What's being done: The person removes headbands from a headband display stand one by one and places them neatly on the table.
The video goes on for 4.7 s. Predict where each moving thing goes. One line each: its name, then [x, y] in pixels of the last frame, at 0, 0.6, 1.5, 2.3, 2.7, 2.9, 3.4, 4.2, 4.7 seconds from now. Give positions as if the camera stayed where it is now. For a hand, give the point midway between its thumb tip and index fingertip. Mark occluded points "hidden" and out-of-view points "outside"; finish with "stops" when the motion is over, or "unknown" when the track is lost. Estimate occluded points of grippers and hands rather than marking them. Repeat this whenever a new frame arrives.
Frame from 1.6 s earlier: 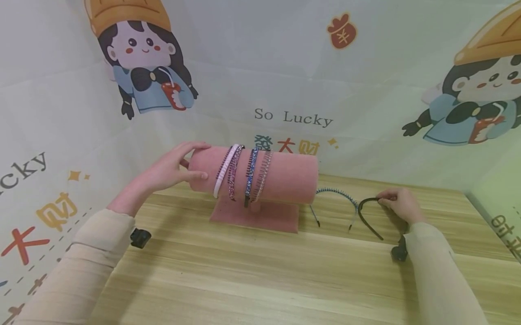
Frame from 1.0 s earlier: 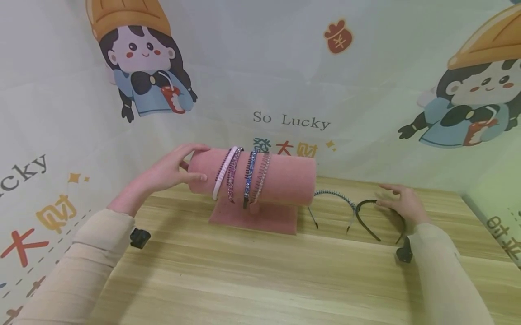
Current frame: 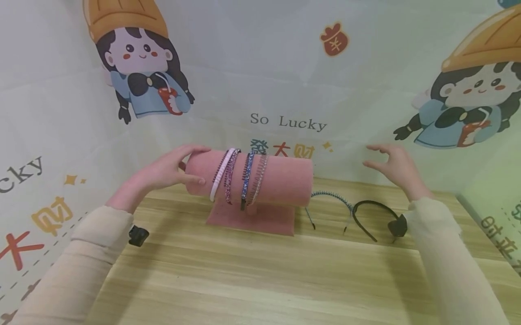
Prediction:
silver beaded headband: [260, 173] [260, 173] [260, 173] [260, 173] [260, 173] [260, 173] [262, 169] [274, 165] [283, 164]
right hand: [352, 155] [328, 137] [293, 131] [261, 145] [253, 152] [251, 157] [252, 163] [261, 161] [273, 166]

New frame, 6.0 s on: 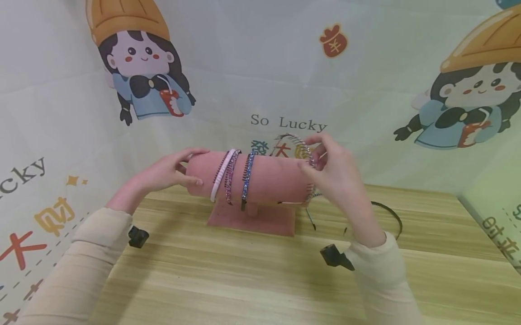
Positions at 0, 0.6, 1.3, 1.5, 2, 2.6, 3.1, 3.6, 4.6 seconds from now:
silver beaded headband: [309, 153] [318, 149] [325, 142] [324, 142] [322, 141] [325, 145] [338, 153] [356, 171] [419, 157]
right hand: [294, 154] [302, 151] [310, 147] [311, 148] [311, 147] [319, 149] [326, 155] [341, 173] [400, 159]

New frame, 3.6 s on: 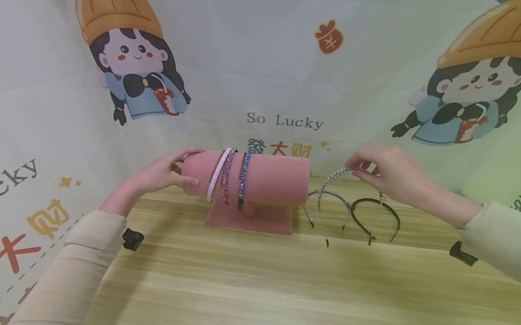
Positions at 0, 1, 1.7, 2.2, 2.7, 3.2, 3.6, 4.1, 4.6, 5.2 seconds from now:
silver beaded headband: [352, 169] [416, 153] [455, 140] [463, 146] [449, 183] [435, 195] [428, 204] [424, 207] [422, 207] [419, 205]
right hand: [338, 170] [398, 155] [434, 144] [439, 149] [426, 181] [412, 195] [405, 201] [404, 204] [401, 204] [400, 201]

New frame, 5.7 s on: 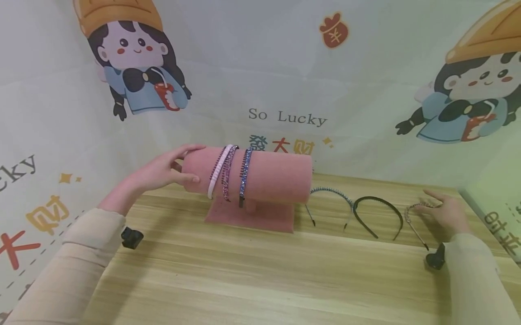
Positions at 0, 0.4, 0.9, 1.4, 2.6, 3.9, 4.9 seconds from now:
right hand: [401, 195] [404, 187] [398, 169] [386, 151] [350, 129] [291, 130] [264, 133]

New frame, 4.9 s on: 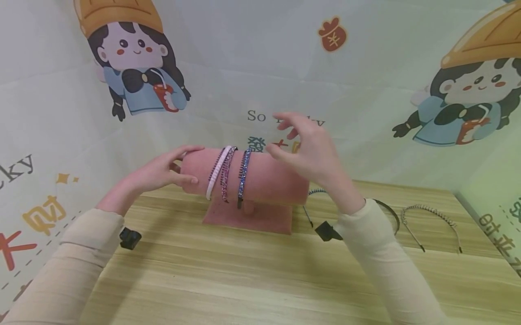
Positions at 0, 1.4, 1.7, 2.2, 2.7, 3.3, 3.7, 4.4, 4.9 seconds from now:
blue rhinestone headband: [243, 172] [243, 172] [245, 168] [252, 166] [256, 163] [262, 159] [269, 157] [283, 153] [297, 149]
right hand: [263, 134] [237, 154] [240, 158] [246, 163] [250, 161] [253, 158] [261, 160] [272, 158] [284, 156]

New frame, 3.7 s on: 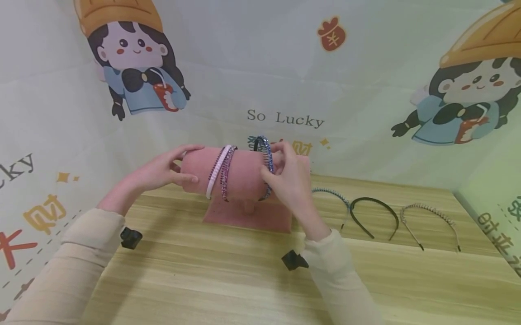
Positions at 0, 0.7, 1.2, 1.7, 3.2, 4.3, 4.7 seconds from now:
blue rhinestone headband: [269, 156] [282, 152] [297, 148] [304, 142] [316, 145] [318, 177] [323, 191]
right hand: [261, 159] [272, 157] [284, 155] [289, 152] [306, 158] [323, 182] [326, 194]

